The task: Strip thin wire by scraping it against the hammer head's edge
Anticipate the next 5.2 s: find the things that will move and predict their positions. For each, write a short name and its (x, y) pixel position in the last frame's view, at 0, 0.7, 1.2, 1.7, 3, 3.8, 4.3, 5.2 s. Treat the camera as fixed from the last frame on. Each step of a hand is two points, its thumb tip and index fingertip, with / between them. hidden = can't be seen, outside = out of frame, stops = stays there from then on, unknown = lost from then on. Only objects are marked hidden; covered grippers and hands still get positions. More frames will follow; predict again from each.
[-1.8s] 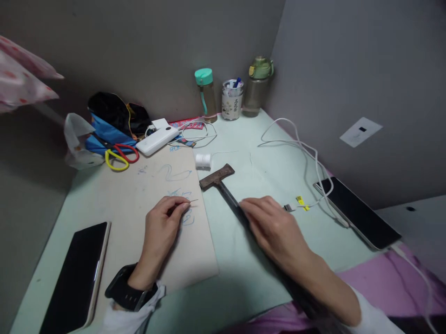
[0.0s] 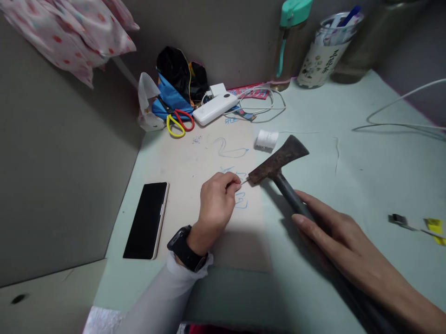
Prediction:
rusty hatchet-style hammer with dark handle: (279, 176) (268, 179) (268, 181) (267, 177) (289, 178) (286, 177) (286, 179) (285, 169)
short thin wire: (244, 182) (242, 182) (242, 182) (242, 180) (262, 186) (267, 190) (254, 186) (256, 188)
left hand: (236, 184)/(242, 186) (234, 184)/(241, 186) (232, 184)/(241, 188) (231, 185)/(240, 188) (256, 187)/(258, 188) (254, 188)/(263, 189) (248, 189)/(252, 189) (249, 187)/(250, 188)
right hand: (293, 214)/(285, 195) (287, 225)/(278, 197) (287, 224)/(276, 194) (285, 223)/(274, 192) (304, 210)/(296, 197) (309, 213)/(310, 211) (306, 207)/(307, 201) (264, 186)/(266, 199)

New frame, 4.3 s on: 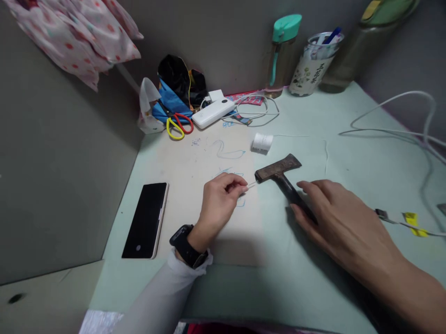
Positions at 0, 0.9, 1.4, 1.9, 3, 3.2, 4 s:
rusty hatchet-style hammer with dark handle: (281, 178) (279, 168) (281, 178) (284, 185) (262, 185) (274, 177) (290, 171)
short thin wire: (251, 185) (253, 186) (243, 185) (245, 185) (239, 187) (241, 185) (258, 182)
left hand: (245, 188)/(249, 187) (246, 185)/(248, 187) (231, 185)/(236, 188) (233, 185)/(237, 190) (230, 186)/(237, 191) (230, 186)/(237, 191) (245, 185)/(248, 190)
right hand: (299, 204)/(300, 198) (260, 184)/(262, 196) (292, 201)/(305, 203) (291, 208)/(289, 187) (282, 212)/(265, 183) (290, 207)/(275, 176) (297, 194)/(293, 177)

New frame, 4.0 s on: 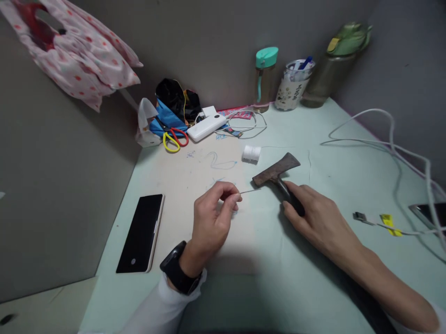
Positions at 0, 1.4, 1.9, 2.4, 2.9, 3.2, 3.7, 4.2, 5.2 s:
rusty hatchet-style hammer with dark handle: (277, 180) (272, 181) (272, 181) (272, 181) (272, 181) (272, 181) (272, 181) (272, 181) (256, 191)
short thin wire: (246, 191) (239, 193) hidden hidden hidden hidden (244, 197) (240, 194) (235, 195)
white thread spool: (252, 153) (252, 153) (248, 150) (286, 128) (292, 114) stops
right hand: (285, 201)/(281, 185) (246, 196)/(240, 203) (254, 154)/(250, 149) (285, 130)/(290, 120) (288, 117)/(293, 109) (281, 122)/(283, 117) (246, 193)/(256, 209) (275, 191)/(283, 192) (268, 216)/(258, 192)

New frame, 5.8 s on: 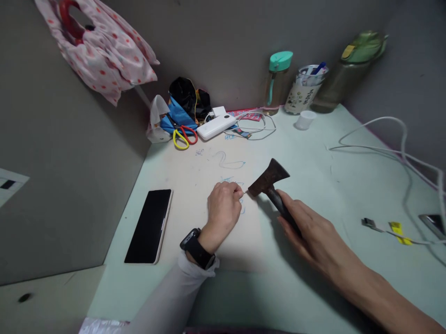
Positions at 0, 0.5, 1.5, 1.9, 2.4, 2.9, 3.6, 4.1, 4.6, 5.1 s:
rusty hatchet-style hammer with dark handle: (270, 190) (269, 188) (265, 190) (261, 189) (260, 189) (275, 180) (274, 189) (264, 189) (266, 187) (280, 185)
right hand: (282, 217)/(272, 192) (281, 214)/(271, 188) (278, 217)/(267, 192) (275, 214)/(265, 191) (278, 213)/(265, 190) (287, 205)/(278, 184) (284, 214)/(276, 192) (276, 216)/(267, 192) (279, 215)/(268, 189) (288, 211)/(282, 189)

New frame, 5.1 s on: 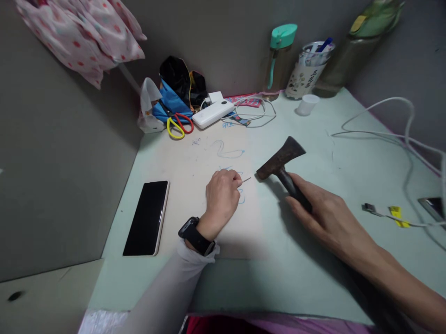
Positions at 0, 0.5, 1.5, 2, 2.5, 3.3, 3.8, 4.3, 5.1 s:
rusty hatchet-style hammer with dark handle: (282, 173) (277, 177) (267, 174) (267, 174) (275, 172) (285, 174) (282, 175) (275, 180) (258, 179)
right hand: (289, 198)/(283, 176) (286, 202)/(279, 180) (276, 200)/(269, 177) (276, 200)/(269, 177) (284, 197)/(276, 176) (291, 199)/(285, 176) (288, 199)/(284, 176) (283, 203)/(274, 178) (270, 202)/(260, 179)

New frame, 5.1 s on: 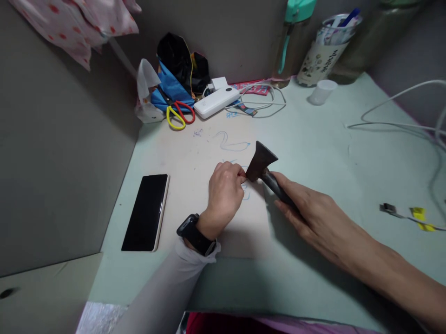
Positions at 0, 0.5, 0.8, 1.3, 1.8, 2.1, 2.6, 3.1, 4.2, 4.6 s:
rusty hatchet-style hammer with dark handle: (266, 174) (286, 174) (281, 174) (282, 171) (288, 175) (287, 175) (276, 173) (276, 169) (275, 174) (271, 173)
right hand: (279, 200)/(267, 174) (293, 199)/(284, 172) (291, 201)/(283, 173) (290, 198)/(282, 171) (295, 199)/(289, 174) (295, 199)/(288, 174) (285, 200)/(276, 173) (286, 197)/(274, 168) (286, 199)/(278, 173) (283, 200)/(273, 174)

